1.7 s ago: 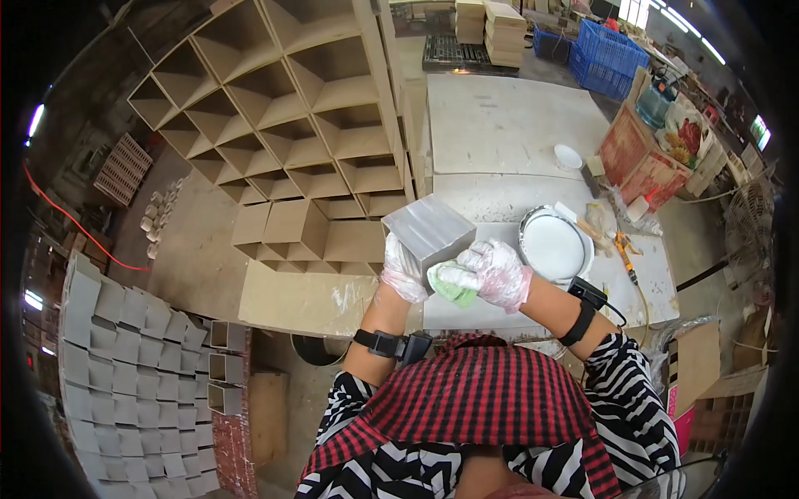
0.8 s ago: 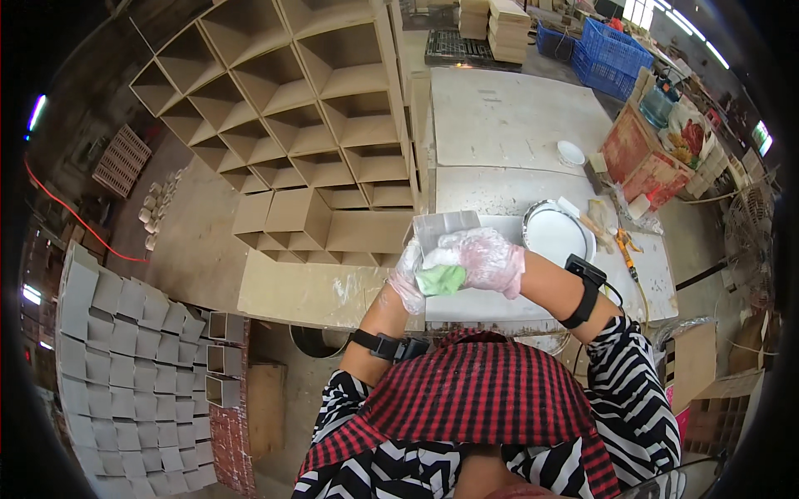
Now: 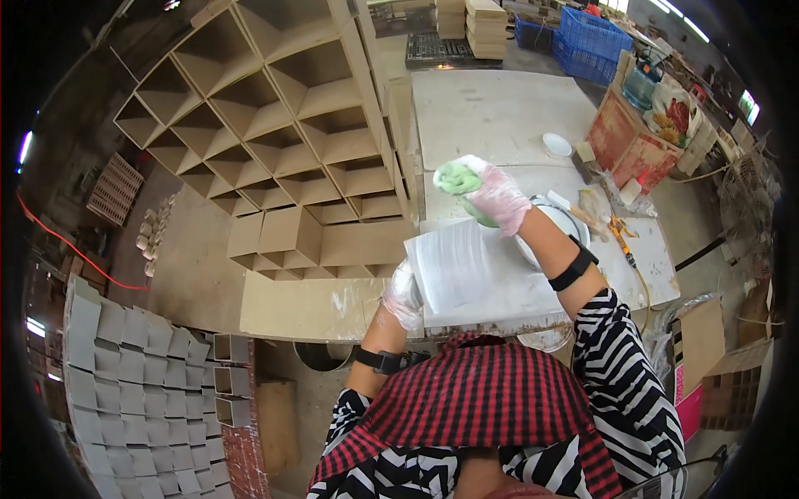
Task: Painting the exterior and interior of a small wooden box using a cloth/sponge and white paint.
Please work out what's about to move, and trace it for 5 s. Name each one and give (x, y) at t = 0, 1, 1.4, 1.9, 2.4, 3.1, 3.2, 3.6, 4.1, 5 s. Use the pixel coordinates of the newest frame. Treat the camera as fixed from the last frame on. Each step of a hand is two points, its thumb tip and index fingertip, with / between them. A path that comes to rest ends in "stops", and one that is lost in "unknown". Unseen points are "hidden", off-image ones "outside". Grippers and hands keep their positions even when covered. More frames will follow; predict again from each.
small wooden box: (453, 264) (428, 235) (428, 235) (432, 241) (449, 259) (439, 248) (448, 263) (434, 262) (443, 266) (425, 258)
green cloth: (458, 182) (435, 257) (445, 245) (475, 210) (444, 239) (428, 279) (422, 227) (452, 234) (445, 207) (448, 217)
left hand: (418, 246)/(439, 239) (401, 239)/(429, 228) (397, 240)/(432, 228) (403, 233)/(432, 221) (422, 231)/(452, 231) (448, 266)/(452, 241) (436, 248)/(448, 236) (415, 239)/(438, 227) (421, 239)/(446, 232) (397, 228)/(426, 220)
right hand: (454, 194)/(448, 176) (444, 254)/(437, 241) (454, 251)/(444, 234) (476, 214)/(476, 201) (454, 249)/(436, 237) (437, 267)/(422, 255) (431, 239)/(420, 225) (454, 249)/(443, 238) (452, 223)/(439, 207) (448, 229)/(438, 217)

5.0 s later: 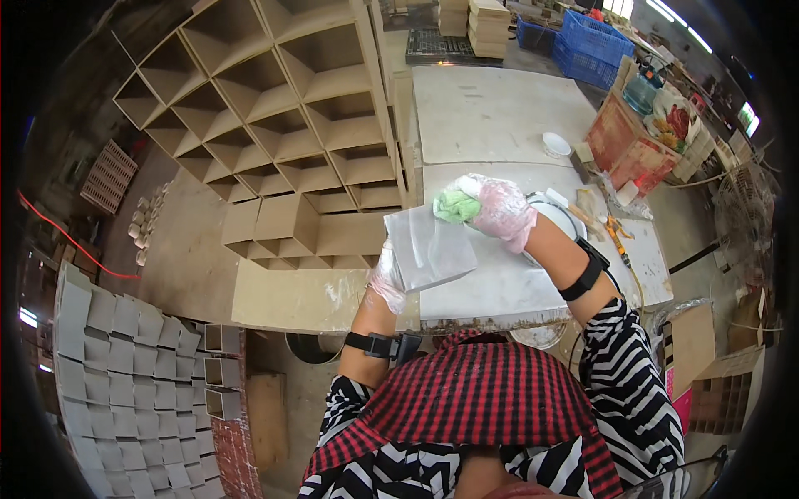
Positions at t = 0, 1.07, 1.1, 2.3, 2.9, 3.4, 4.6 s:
small wooden box: (429, 247) (450, 252) (448, 248) (424, 222) (428, 223) (448, 241) (464, 247)
green cloth: (456, 206) (473, 169) (477, 171) (448, 232) (479, 206) (461, 209) (470, 181)
left hand: (403, 215)/(432, 209) (422, 231)/(447, 226) (420, 230)/(443, 226) (396, 217)/(425, 206) (393, 212)/(424, 203) (409, 211)/(443, 211) (425, 224)/(447, 217)
right hand: (455, 218)/(445, 206) (461, 176)/(455, 164) (465, 175)/(460, 166) (449, 238)/(438, 224) (480, 214)/(479, 194) (466, 220)/(454, 205) (462, 183)/(471, 174)

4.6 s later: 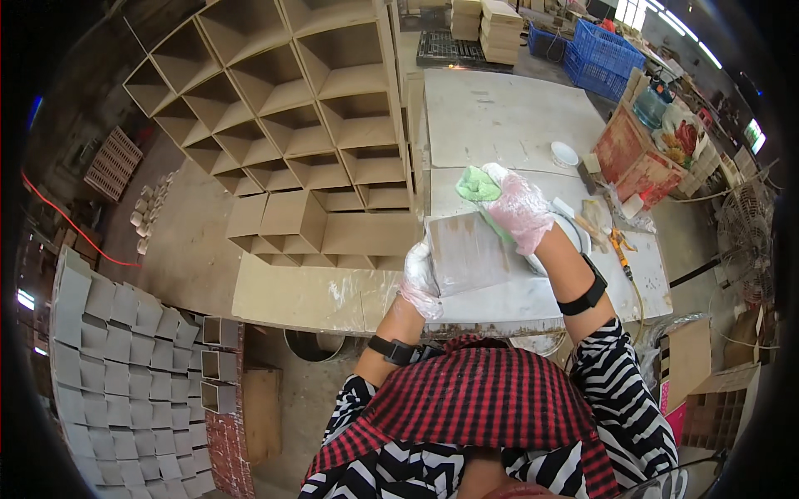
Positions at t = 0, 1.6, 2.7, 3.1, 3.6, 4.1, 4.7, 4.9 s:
small wooden box: (468, 253) (451, 227) (448, 245) (434, 238) (424, 236) (434, 237) (452, 241) (463, 257)
green cloth: (478, 188) (444, 266) (470, 191) (484, 258) (495, 258) (482, 256) (443, 286) (438, 184)
left hand: (431, 229)/(453, 223) (427, 225)/(446, 218) (410, 221)/(440, 213) (396, 223)/(425, 212) (387, 220)/(416, 209) (404, 226)/(423, 217) (434, 236)/(457, 234) (438, 241)/(454, 234)
right hand: (470, 191)/(479, 181) (454, 261)/(435, 244) (469, 199)/(472, 193) (479, 257)/(472, 248) (491, 261)/(483, 251) (483, 265)/(467, 251) (449, 271)/(437, 270) (440, 188)/(439, 182)

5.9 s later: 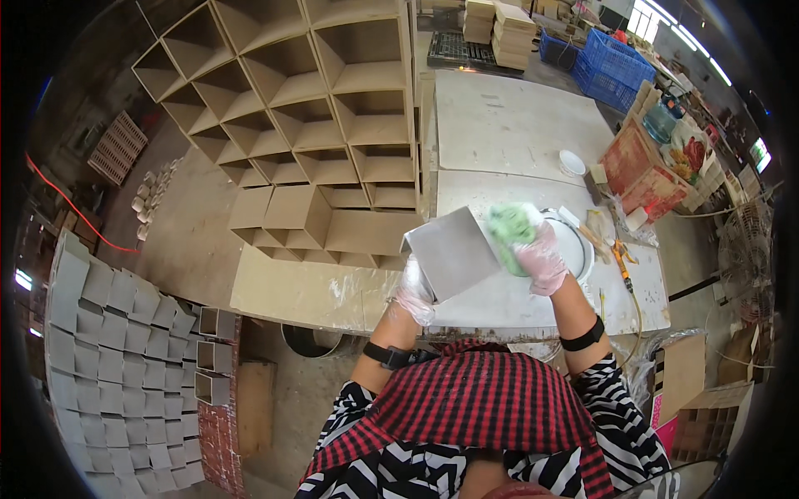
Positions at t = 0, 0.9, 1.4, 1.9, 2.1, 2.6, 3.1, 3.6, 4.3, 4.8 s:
small wooden box: (451, 254) (467, 284) (458, 268) (463, 270) (484, 272) (474, 275) (469, 276) (469, 285) (436, 274) (411, 299)
green cloth: (511, 230) (445, 203) (484, 219) (447, 268) (468, 198) (461, 205) (469, 215) (513, 217) (475, 233) (387, 284)
left hand: (427, 232)/(451, 225) (448, 259)/(466, 252) (435, 250)/(454, 245) (446, 255)/(463, 254) (453, 252)/(471, 252) (446, 256)/(465, 255) (446, 257)/(464, 255) (443, 260)/(463, 256) (402, 257)/(427, 253) (378, 274)/(405, 269)
right hand: (498, 231)/(496, 210) (448, 214)/(444, 204) (476, 217)/(473, 206) (460, 265)/(440, 251) (466, 206)/(459, 194) (462, 216)/(453, 206) (472, 222)/(469, 209) (512, 207)/(503, 209) (468, 228)/(467, 207) (393, 286)/(373, 273)

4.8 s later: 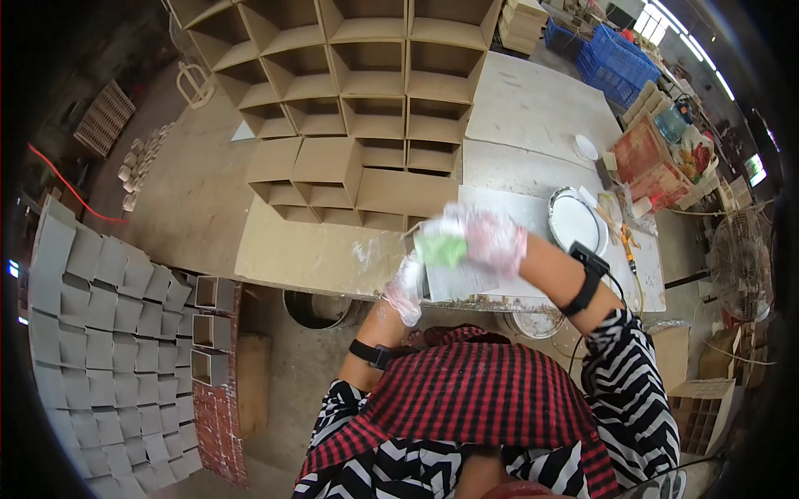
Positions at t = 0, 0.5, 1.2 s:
small wooden box: (456, 263) (447, 285) (433, 349)
green cloth: (441, 246) (409, 259) (421, 250)
left hand: (424, 237)/(449, 233) (419, 265)/(436, 255) (418, 364)/(418, 335)
right hand: (446, 248)/(427, 233) (423, 254)/(408, 244) (411, 264)/(400, 241)

